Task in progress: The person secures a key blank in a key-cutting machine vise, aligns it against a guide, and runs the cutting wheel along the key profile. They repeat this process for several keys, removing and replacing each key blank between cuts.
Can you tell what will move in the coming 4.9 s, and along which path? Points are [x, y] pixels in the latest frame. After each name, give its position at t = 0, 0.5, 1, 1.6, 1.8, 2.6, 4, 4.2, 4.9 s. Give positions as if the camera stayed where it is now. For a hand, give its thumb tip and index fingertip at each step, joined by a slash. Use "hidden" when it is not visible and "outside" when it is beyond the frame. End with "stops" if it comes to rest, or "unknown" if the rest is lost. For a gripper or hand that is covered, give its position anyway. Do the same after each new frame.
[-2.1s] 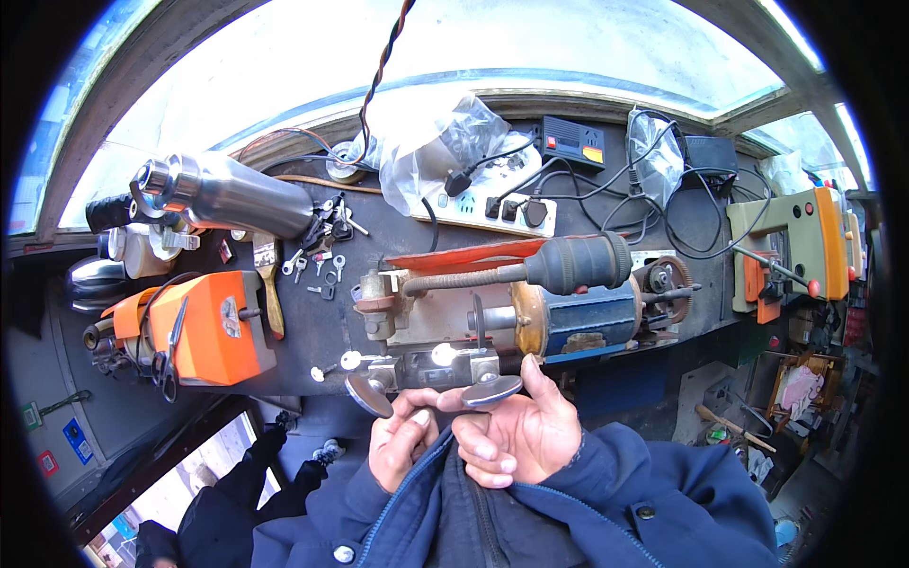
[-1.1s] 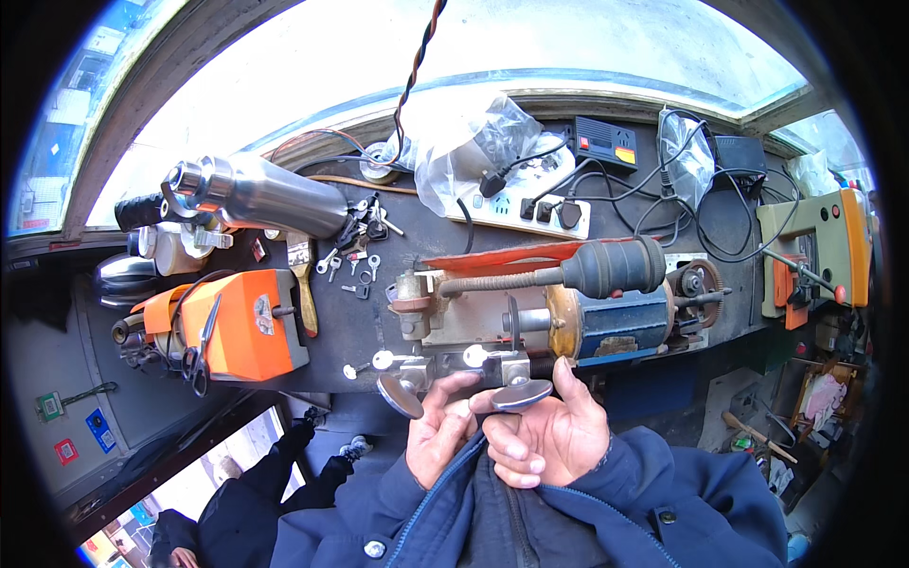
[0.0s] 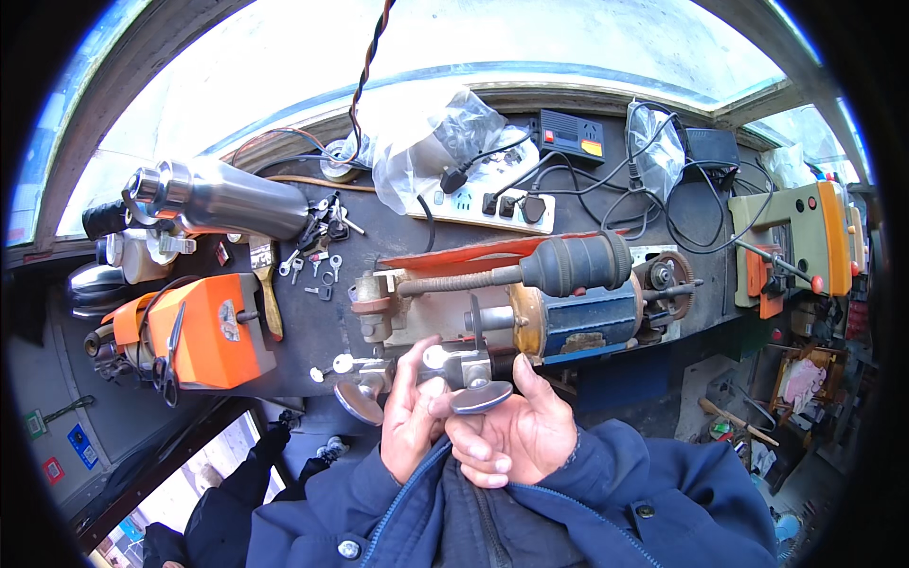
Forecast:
key-cutting machine vise carriage: [419, 372] [418, 371] [417, 371] [430, 373] [431, 367] [426, 365] [405, 372] stops
oval metal vise clamp knob: [481, 395] [479, 393] [475, 392] [475, 400] [475, 398] hidden [418, 397] stops
left hand: [443, 382]/[432, 337] [442, 374]/[436, 335] [441, 371]/[440, 335] [456, 362]/[462, 336] [456, 353]/[462, 328] [446, 355]/[458, 345] [446, 348]/[461, 344] [443, 348]/[458, 345] [437, 349]/[457, 341]
right hand: [532, 350]/[432, 405] [529, 349]/[435, 403] [516, 354]/[439, 401] [513, 345]/[445, 400] [515, 342]/[449, 409] [487, 346]/[472, 432] [460, 374]/[504, 421] [458, 371]/[494, 423] [455, 381]/[485, 428]

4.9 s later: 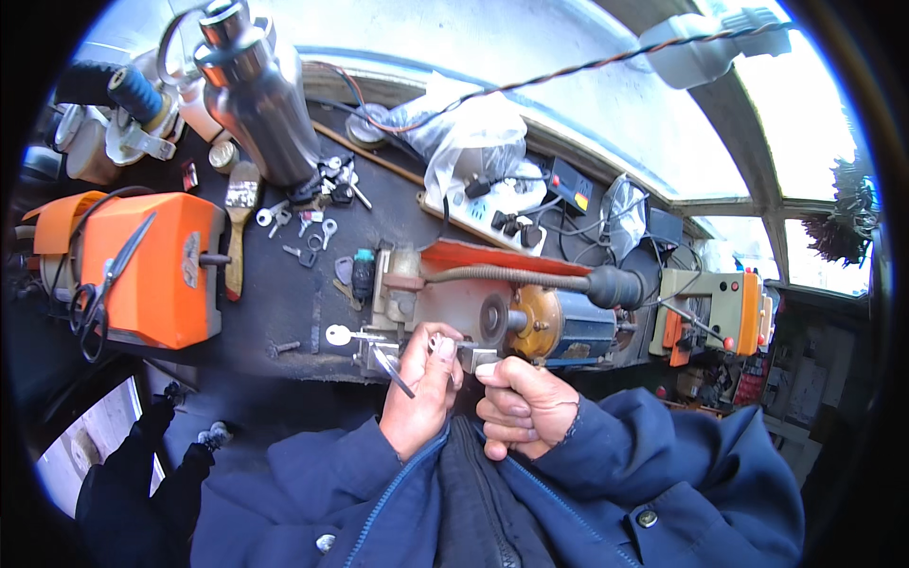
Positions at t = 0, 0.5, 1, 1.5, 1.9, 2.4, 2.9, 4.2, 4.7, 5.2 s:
silver key blank: [442, 344] [431, 347] [263, 344] [257, 332] stops
silver key blank: hidden hidden hidden [293, 424] [367, 441] [420, 445] [426, 428] [483, 351] [485, 340] [480, 340]
oval metal vise clamp knob: [490, 376] [509, 374] stops
left hand: [447, 340]/[460, 336] [430, 349]/[443, 342] [264, 342]/[270, 335] [266, 398]/[257, 342] [349, 446]/[330, 377] [410, 452]/[408, 456] [403, 428]/[395, 407] [450, 426]/[452, 429] [434, 418]/[433, 421] [430, 415]/[432, 418]
right hand: [482, 372]/[514, 415] [521, 395]/[526, 378] [473, 445]/[473, 434] [415, 443]/[403, 429] [389, 452]/[386, 442] [442, 450]/[440, 436] [451, 432]/[440, 425] [502, 360]/[487, 360] [498, 347]/[494, 357] [492, 347]/[488, 356]

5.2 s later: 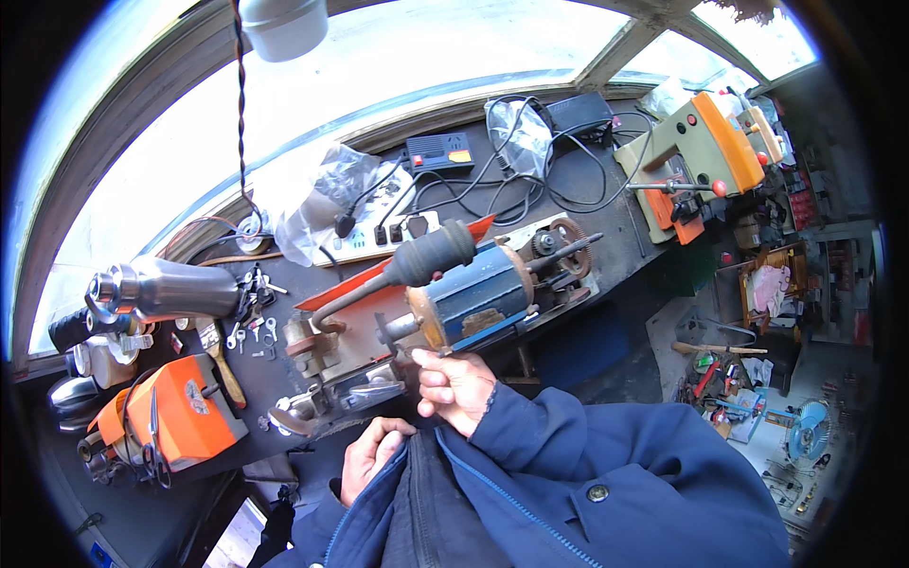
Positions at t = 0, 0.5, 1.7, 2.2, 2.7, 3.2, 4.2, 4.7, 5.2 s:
silver key blank: [405, 352] [409, 370] [408, 423] [377, 401] [382, 378] [385, 389] [372, 381] stops
key-cutting machine vise carriage: [342, 393] [342, 393] [342, 393] [342, 393] [342, 393] [344, 393] [299, 381] [295, 380] [302, 382]
left hand: [396, 433]/[409, 433] [408, 427]/[418, 422] [393, 431]/[390, 419] [366, 416]/[367, 390] [376, 393]/[378, 368] [387, 390]/[387, 371] [374, 386]/[382, 370] stops
right hand: [418, 352]/[422, 361] [433, 375]/[423, 371] [427, 419]/[415, 407] [430, 401]/[419, 357] [401, 397]/[370, 384] [404, 407]/[369, 393] [403, 418]/[382, 398] [394, 417]/[377, 377] [382, 395]/[426, 416]

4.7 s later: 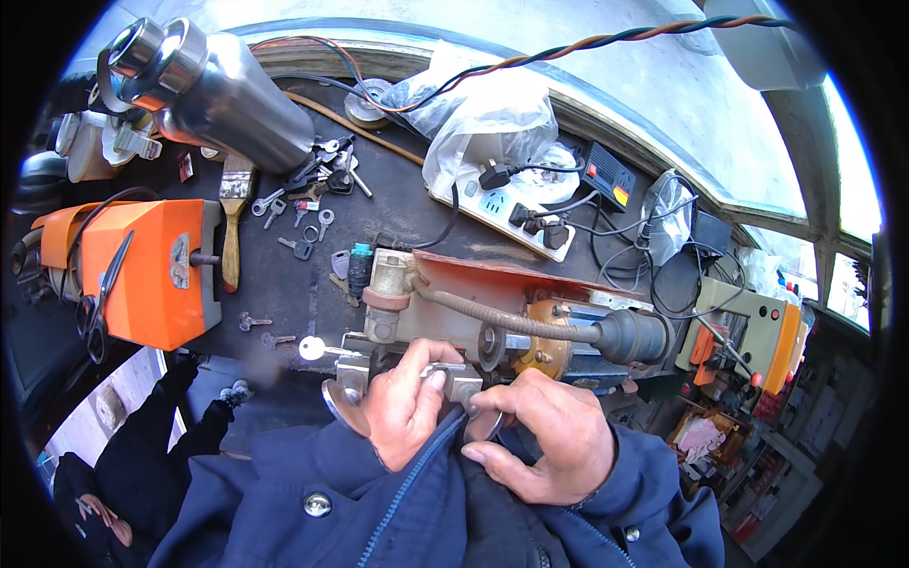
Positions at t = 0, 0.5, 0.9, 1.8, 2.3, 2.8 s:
silver key blank: [438, 369] [439, 368] [429, 364] [462, 369] stops
key-cutting machine vise carriage: [408, 379] [407, 378] [406, 379] [444, 396] stops
oval metal vise clamp knob: [483, 423] [486, 416] [479, 423] [516, 441] stops
left hand: [440, 375]/[455, 360] [439, 374]/[457, 363] [441, 379]/[447, 344] [461, 373]/[478, 360] stops
right hand: [477, 448]/[488, 402] [477, 420]/[496, 451] [485, 397]/[466, 446] [512, 415]/[506, 471] [516, 413]/[504, 462] [510, 413]/[498, 462]

